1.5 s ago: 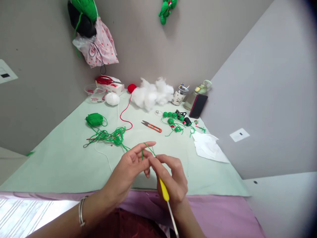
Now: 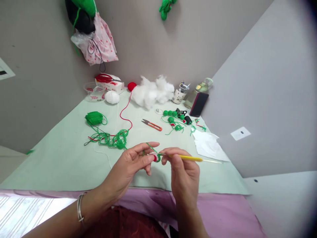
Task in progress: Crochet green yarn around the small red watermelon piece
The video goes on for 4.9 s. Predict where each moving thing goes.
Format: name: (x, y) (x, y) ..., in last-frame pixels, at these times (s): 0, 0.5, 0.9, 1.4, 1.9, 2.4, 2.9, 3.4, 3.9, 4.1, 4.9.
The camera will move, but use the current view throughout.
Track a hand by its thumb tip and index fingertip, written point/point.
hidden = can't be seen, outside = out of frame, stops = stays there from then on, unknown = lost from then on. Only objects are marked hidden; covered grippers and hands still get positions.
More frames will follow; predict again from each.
yellow-handled crochet hook: (190, 158) (167, 187) (185, 167) (184, 162) (175, 186) (191, 162) (171, 183) (191, 160) (164, 186) (195, 166) (190, 165)
loose tangled green yarn: (112, 139) (112, 139) (114, 142) (116, 143) stops
right hand: (172, 154)/(164, 154) (161, 167)/(154, 159) (166, 159)/(159, 156) (169, 156)/(162, 155) (162, 167)/(154, 160) (175, 156)/(166, 156) (161, 162)/(155, 157) (172, 155)/(164, 154) (160, 166)/(153, 159) (173, 159)/(165, 157) (171, 157)/(163, 156)

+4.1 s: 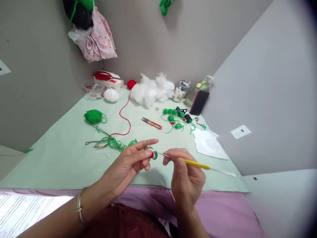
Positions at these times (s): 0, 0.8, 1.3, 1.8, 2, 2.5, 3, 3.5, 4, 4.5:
yellow-handled crochet hook: (196, 164) (191, 163) (190, 169) (192, 160) (195, 157) (198, 166) (197, 166) (200, 160) (200, 163) (197, 165)
small red crocheted watermelon piece: (154, 155) (156, 155) (158, 157) (160, 159) (157, 159) (154, 157) (152, 154) (155, 157) stops
left hand: (156, 152)/(159, 141) (158, 153)/(158, 140) (160, 156)/(160, 145) (161, 154)/(155, 134) (159, 153)/(155, 135) (157, 152)/(157, 140) (155, 151)/(158, 143) (157, 152)/(159, 143) (156, 152)/(159, 151) (156, 153)/(157, 152)
right hand: (174, 158)/(165, 155) (171, 156)/(163, 154) (170, 157)/(165, 155) (173, 156)/(168, 155) (178, 155)/(171, 156) (174, 159)/(166, 158) (173, 158)/(166, 155) (182, 156)/(174, 156) (181, 158)/(173, 157) (178, 159)/(169, 159)

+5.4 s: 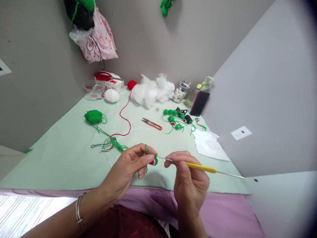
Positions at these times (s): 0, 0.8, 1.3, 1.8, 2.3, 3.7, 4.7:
yellow-handled crochet hook: (201, 167) (198, 167) (192, 156) (194, 181) (167, 193) (194, 174) (196, 162)
small red crocheted watermelon piece: (154, 160) (155, 161) (159, 161) (156, 159) (154, 160) (156, 158) (152, 153)
left hand: (156, 154)/(155, 156) (158, 155)/(156, 157) (159, 157)/(160, 149) (157, 157)/(157, 147) (157, 155)/(158, 143) stops
right hand: (180, 160)/(172, 161) (177, 160)/(169, 161) (178, 154)/(172, 157) (172, 167)/(162, 167) (160, 169)/(154, 162) (171, 165)/(163, 161) (173, 156)/(167, 156)

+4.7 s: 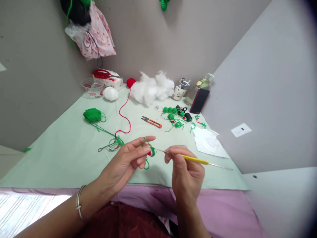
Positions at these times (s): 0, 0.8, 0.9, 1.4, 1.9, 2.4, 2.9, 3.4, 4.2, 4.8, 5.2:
yellow-handled crochet hook: (195, 159) (164, 186) (187, 174) (176, 180) (190, 154) (191, 170) (183, 173) (189, 153) (189, 158) (184, 159) (193, 158)
small red crocheted watermelon piece: (151, 151) (152, 158) (153, 154) (155, 157) (156, 156) (151, 152) (153, 153) (154, 155) stops
right hand: (172, 154)/(166, 154) (159, 165)/(152, 158) (167, 160)/(159, 156) (165, 160)/(159, 154) (176, 153)/(167, 153) (169, 159)/(161, 155) (167, 158)/(159, 154) (176, 152)/(166, 153) (173, 154)/(165, 153) (169, 153)/(162, 152) (177, 156)/(167, 154)

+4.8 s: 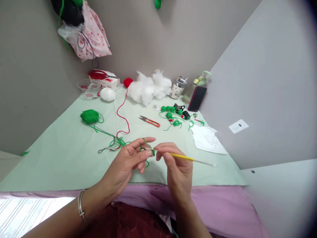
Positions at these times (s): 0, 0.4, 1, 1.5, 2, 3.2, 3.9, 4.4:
yellow-handled crochet hook: (181, 157) (190, 155) (188, 157) (192, 154) (191, 153) (183, 171) (193, 158) (187, 152)
right hand: (166, 151)/(160, 151) (175, 154)/(165, 152) (170, 154)/(162, 153) (173, 151)/(164, 151) (178, 152)/(167, 151) (166, 158)/(159, 153) (174, 155)/(164, 154) (173, 151)/(164, 151)

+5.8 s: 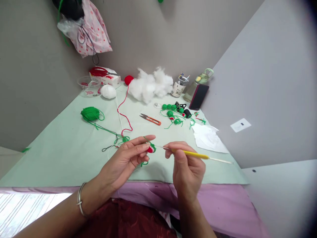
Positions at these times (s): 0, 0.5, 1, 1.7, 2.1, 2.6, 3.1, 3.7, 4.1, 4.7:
yellow-handled crochet hook: (195, 155) (189, 148) (162, 182) (170, 173) (183, 152) hidden hidden (151, 129) (155, 120) (153, 127)
small red crocheted watermelon piece: (152, 148) (155, 153) (151, 152) (153, 153) (156, 155) (210, 156) (198, 156) hidden hidden hidden
loose tangled green yarn: (125, 139) (125, 139) (125, 140) (128, 141) (130, 142) (131, 138) (130, 144) (131, 140) (118, 133) (87, 125)
left hand: (153, 147)/(155, 138) (155, 150)/(158, 142) (154, 148)/(154, 136) (154, 147)/(157, 139) (155, 153)/(158, 143) (125, 137)/(131, 137) (135, 141)/(132, 144) (138, 131)/(136, 133) (121, 125)/(124, 122) unknown
right hand: (173, 150)/(165, 149) (178, 147)/(166, 149) (158, 160)/(148, 155) (162, 156)/(154, 150) (168, 148)/(161, 149) (211, 144)/(212, 146) (198, 139)/(194, 147) (143, 140)/(144, 140) (149, 129)/(152, 135) (147, 134)/(148, 138)

